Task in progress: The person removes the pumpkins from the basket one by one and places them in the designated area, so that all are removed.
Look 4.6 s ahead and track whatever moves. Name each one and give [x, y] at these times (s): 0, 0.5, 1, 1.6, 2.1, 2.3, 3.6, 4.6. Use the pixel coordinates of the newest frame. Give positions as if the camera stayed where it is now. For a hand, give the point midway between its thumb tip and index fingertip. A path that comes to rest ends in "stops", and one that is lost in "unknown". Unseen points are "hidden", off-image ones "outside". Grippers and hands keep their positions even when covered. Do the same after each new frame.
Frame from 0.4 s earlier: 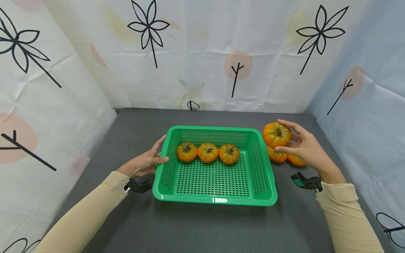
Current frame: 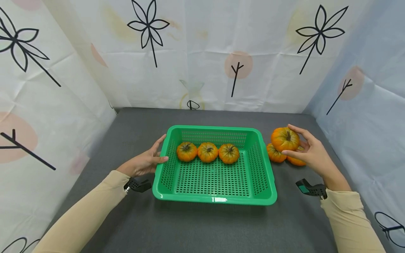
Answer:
small orange pumpkin: [285, 140] [301, 143] [312, 143] [321, 148] [324, 153] [324, 155] [322, 159] [322, 159]
right hand: [285, 139] [301, 140] [311, 140] [320, 143] [324, 148] [324, 151] stops

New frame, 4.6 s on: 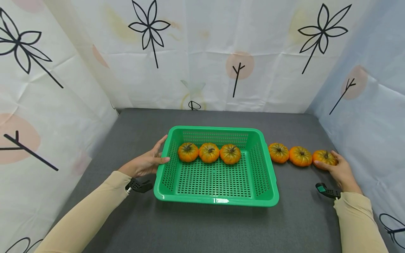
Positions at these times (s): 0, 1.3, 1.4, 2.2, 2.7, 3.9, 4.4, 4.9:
right hand: [326, 155] [326, 154] [327, 154] [338, 142] [328, 126] [243, 133] [230, 140] [227, 146]

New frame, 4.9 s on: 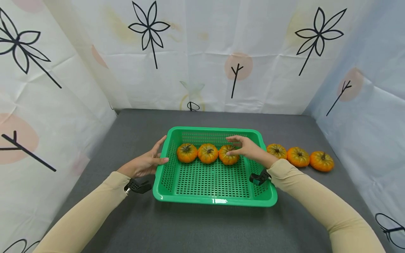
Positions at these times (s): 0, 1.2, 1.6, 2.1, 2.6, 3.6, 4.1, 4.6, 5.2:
small orange pumpkin: [229, 155] [229, 155] [229, 155] [228, 157] [229, 157] [233, 149] [244, 143] [262, 139] [285, 143]
right hand: [226, 146] [225, 155] [225, 156] [224, 156] [225, 156] [230, 146] [243, 141] [261, 136] [286, 140]

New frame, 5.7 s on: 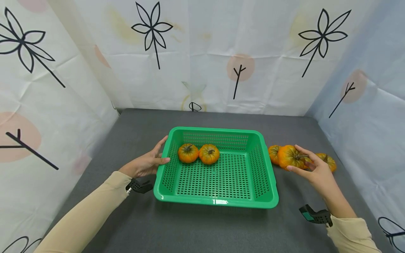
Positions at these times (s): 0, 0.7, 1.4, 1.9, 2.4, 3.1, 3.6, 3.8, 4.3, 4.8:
small orange pumpkin: [292, 158] [286, 179] stops
right hand: [292, 155] [286, 175] [283, 176] [282, 176] [282, 175] [282, 175] [290, 168] [293, 161] [276, 141] [243, 139]

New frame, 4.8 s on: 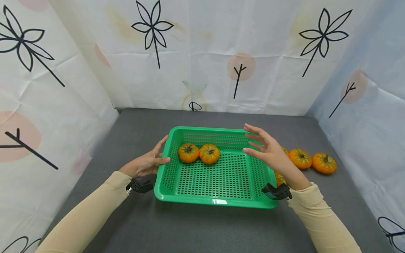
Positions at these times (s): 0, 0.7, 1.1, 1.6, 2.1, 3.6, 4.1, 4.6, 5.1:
small orange pumpkin: [209, 154] [209, 154] [209, 154] [209, 154] [209, 154] [213, 157] [216, 148] [226, 135] [246, 132]
right hand: [244, 138] [212, 143] [206, 148] [206, 147] [205, 153] [208, 156] [211, 147] [222, 134] [243, 129]

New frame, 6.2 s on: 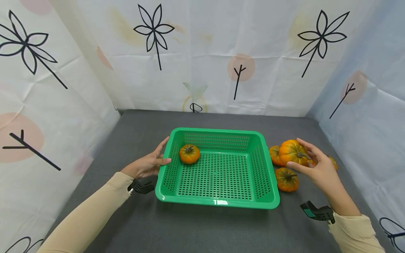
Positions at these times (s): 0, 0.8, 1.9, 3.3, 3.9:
small orange pumpkin: [294, 154] [314, 174] [312, 183] hidden [311, 182]
right hand: [293, 150] [314, 168] [313, 176] unknown

